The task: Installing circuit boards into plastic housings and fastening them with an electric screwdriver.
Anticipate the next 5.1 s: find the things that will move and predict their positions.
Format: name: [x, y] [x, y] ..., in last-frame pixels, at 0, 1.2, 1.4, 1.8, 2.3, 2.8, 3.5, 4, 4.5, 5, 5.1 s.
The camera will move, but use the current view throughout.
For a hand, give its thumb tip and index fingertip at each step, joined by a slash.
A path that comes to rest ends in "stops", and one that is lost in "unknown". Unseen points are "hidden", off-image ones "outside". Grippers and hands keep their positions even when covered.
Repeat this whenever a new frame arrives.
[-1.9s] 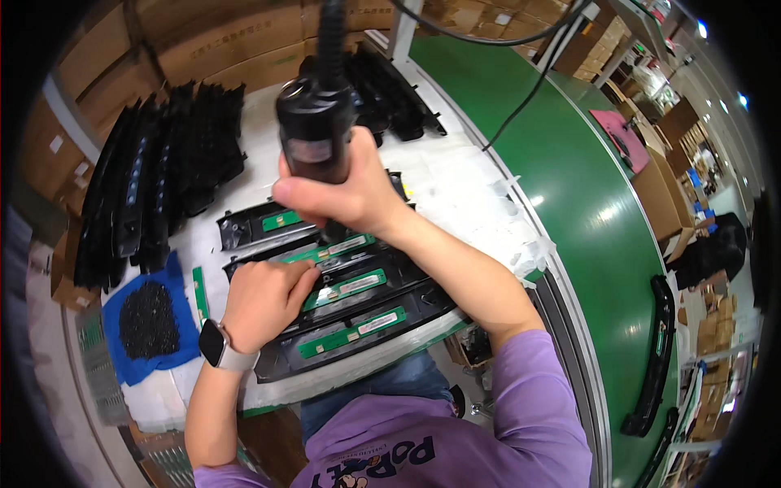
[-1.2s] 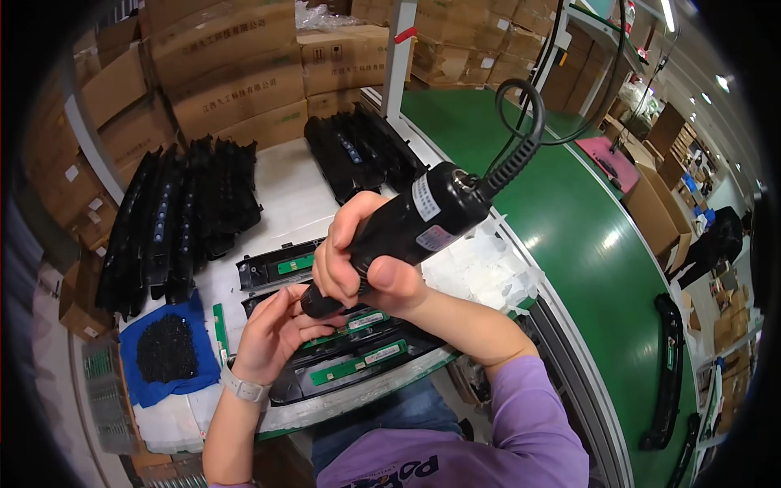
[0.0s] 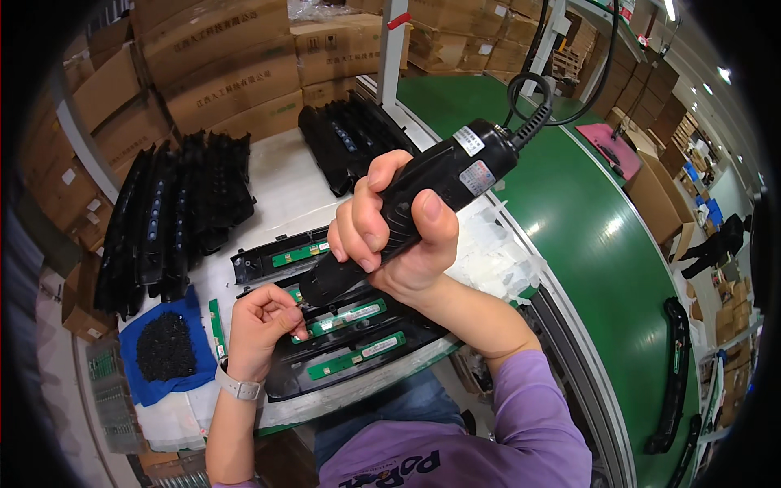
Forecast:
black electric screwdriver: [415, 205] [302, 191] [304, 189] [284, 204] [302, 188] [331, 186] [326, 200] [311, 208] [263, 217] [244, 225] [246, 222]
left hand: [299, 308]/[293, 308] [170, 354]/[157, 353] [171, 351]/[165, 353] [160, 334]/[157, 333] [170, 337]/[172, 341] [231, 302]/[244, 306] [290, 304]/[283, 298] [298, 314]/[291, 311] [259, 295]/[264, 290] [244, 290]/[258, 292] [242, 287]/[256, 289]
right hand: [440, 191]/[375, 180] [271, 209]/[269, 199] [270, 210]/[269, 202] [249, 234]/[266, 238] [265, 223]/[263, 208] [374, 125]/[291, 133] [403, 131]/[311, 137] [319, 153]/[273, 167] [233, 219]/[240, 229] [213, 253]/[229, 257] [216, 256]/[226, 245]

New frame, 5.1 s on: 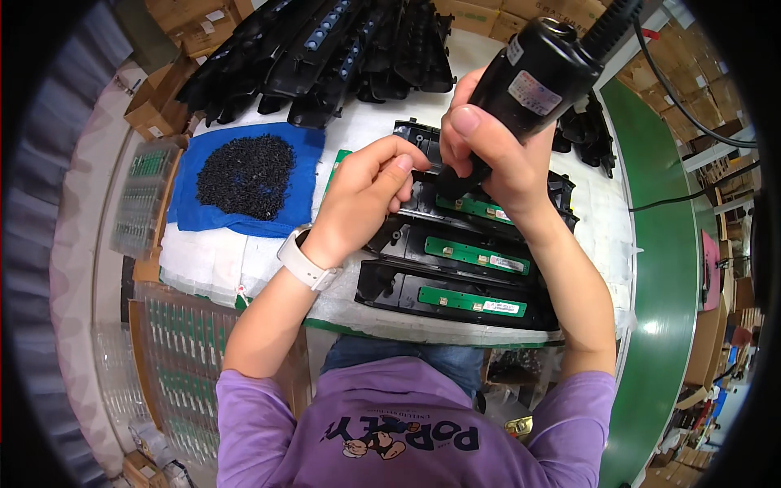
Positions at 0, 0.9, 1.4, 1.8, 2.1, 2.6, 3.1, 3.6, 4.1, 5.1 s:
black electric screwdriver: [519, 105] [608, 192] [638, 197] [650, 192] [648, 192] [638, 188] [664, 243] [654, 236] [642, 228] [612, 201]
left hand: [412, 159]/[424, 171] [450, 218]/[457, 209] [349, 178]/[340, 155] [242, 173]/[234, 171] [237, 165]/[231, 165] [295, 139]/[311, 145] [480, 197]/[480, 216] [486, 232]/[483, 230] [465, 283]/[464, 260] [460, 271]/[446, 265]
right hand: [455, 112]/[457, 107] [681, 182]/[654, 124] [682, 187]/[651, 146] [636, 178]/[619, 151] [633, 178]/[616, 151] [609, 175]/[601, 166] [712, 256]/[709, 198] unknown

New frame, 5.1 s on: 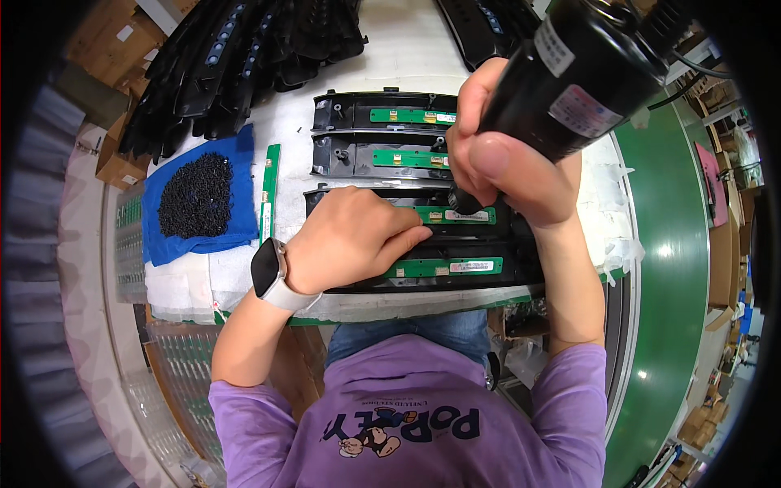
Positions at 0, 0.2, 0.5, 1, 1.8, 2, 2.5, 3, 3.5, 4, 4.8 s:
black electric screwdriver: [549, 104] [563, 113] [607, 168] [571, 184] [577, 179] [567, 178] [563, 145] [537, 112] [485, 92] [515, 134] [583, 162]
left hand: [416, 235]/[402, 232] [416, 234]/[404, 233] [387, 151]/[412, 176] [398, 172]/[430, 182] [392, 218]/[401, 207] [387, 220]/[394, 207] [389, 218]/[399, 214] [344, 150]/[372, 161] [323, 158]/[353, 135] [340, 153]/[379, 136] [392, 203]/[411, 198]
right hand: [464, 138]/[472, 118] [468, 145]/[481, 122] [666, 216]/[598, 116] [679, 244]/[621, 117] [693, 209]/[633, 105] [692, 204]/[625, 93] [684, 117]/[604, 47] [557, 79]/[480, 53] [409, 116]/[412, 99] [565, 162]/[464, 88] [704, 166]/[651, 67]

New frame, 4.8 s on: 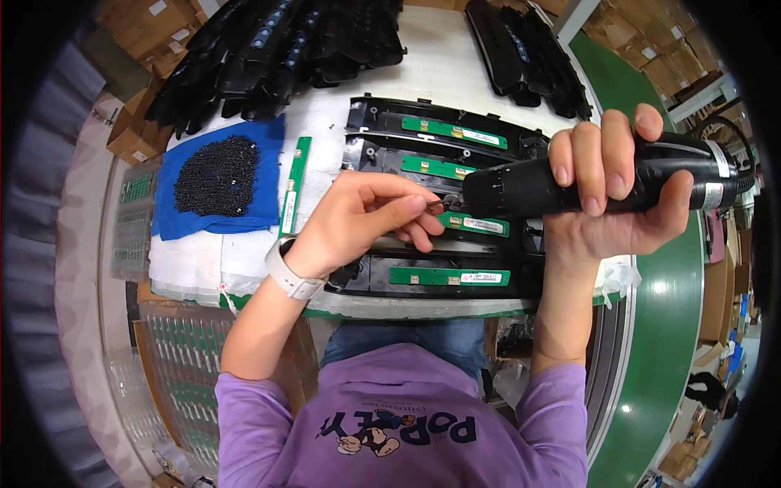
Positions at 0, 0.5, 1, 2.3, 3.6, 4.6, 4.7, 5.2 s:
black electric screwdriver: [598, 181] [610, 188] [602, 192] [478, 115] [602, 202] [589, 215] [625, 193] [638, 187]
left hand: [421, 205]/[437, 203] [425, 214]/[426, 217] [427, 221]/[431, 214] [215, 185]/[204, 190] [370, 185]/[375, 172] [396, 209]/[397, 191] [385, 200]/[390, 189] [403, 209]/[409, 199]
right hand: [697, 189]/[658, 106] [703, 210]/[666, 131] [698, 213]/[660, 132] [427, 114]/[411, 84] [712, 260]/[682, 149] [691, 278]/[662, 164] [685, 210]/[632, 128] [632, 178]/[605, 144]

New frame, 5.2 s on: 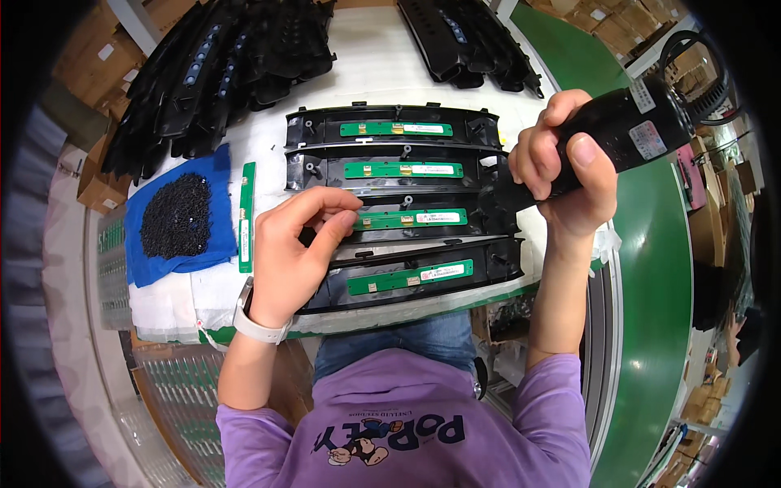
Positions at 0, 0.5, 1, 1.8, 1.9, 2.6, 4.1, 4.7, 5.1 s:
black electric screwdriver: [592, 146] [583, 145] [569, 160] [554, 246] [549, 243] [569, 259] [589, 261] [554, 263] [533, 240]
left hand: [348, 217]/[353, 206] [345, 217]/[349, 206] [350, 218]/[353, 206] [357, 257]/[364, 237] [357, 259]/[364, 239] [354, 250]/[365, 246] [379, 283]/[381, 266] [381, 297]/[384, 284] [334, 272]/[319, 236]
right hand: [581, 138]/[546, 107] [569, 141]/[542, 112] [504, 171]/[509, 156] [677, 265]/[629, 171] [677, 249]/[618, 153] [676, 280]/[635, 205] [688, 272]/[653, 204] [672, 255]/[614, 187] [612, 216]/[505, 153]

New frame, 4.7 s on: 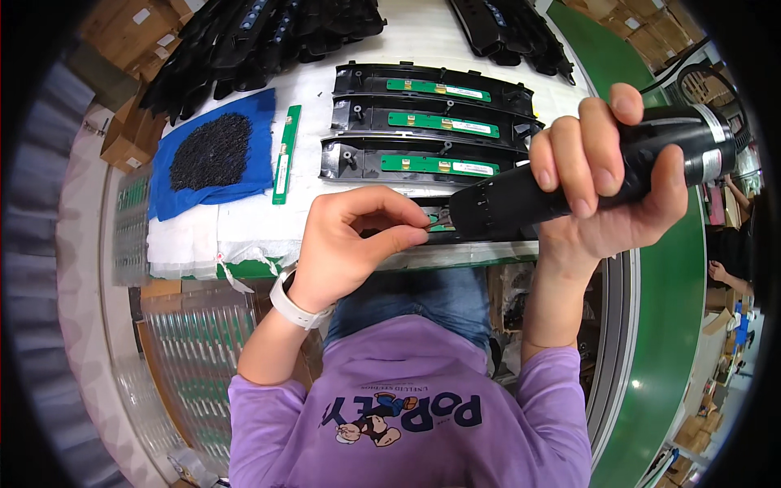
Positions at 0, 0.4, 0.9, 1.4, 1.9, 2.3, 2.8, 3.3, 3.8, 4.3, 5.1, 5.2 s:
black electric screwdriver: [592, 173] [574, 140] [550, 121] [529, 114] [545, 116] [563, 97] [604, 94] [640, 111] [587, 132] [534, 144] [445, 110] [445, 107]
left hand: [417, 233]/[421, 220] [375, 200]/[364, 164] [214, 158]/[204, 164] [210, 146]/[207, 148] [218, 149]/[209, 153] [217, 147]/[207, 156] [248, 135]/[254, 163] [351, 165]/[357, 179] [370, 193]/[367, 183] [369, 211]/[370, 207] [301, 172]/[308, 166] [296, 173]/[305, 168]
right hand: [689, 171]/[633, 103] [634, 121]/[548, 68] [485, 164]/[469, 113] [441, 178]/[452, 139] [464, 204]/[448, 135] [510, 134]/[473, 91] [569, 95]/[510, 53] [663, 118]/[587, 42] [676, 127]/[623, 46] [668, 129]/[557, 22] [379, 158]/[367, 104] [368, 170]/[365, 116]

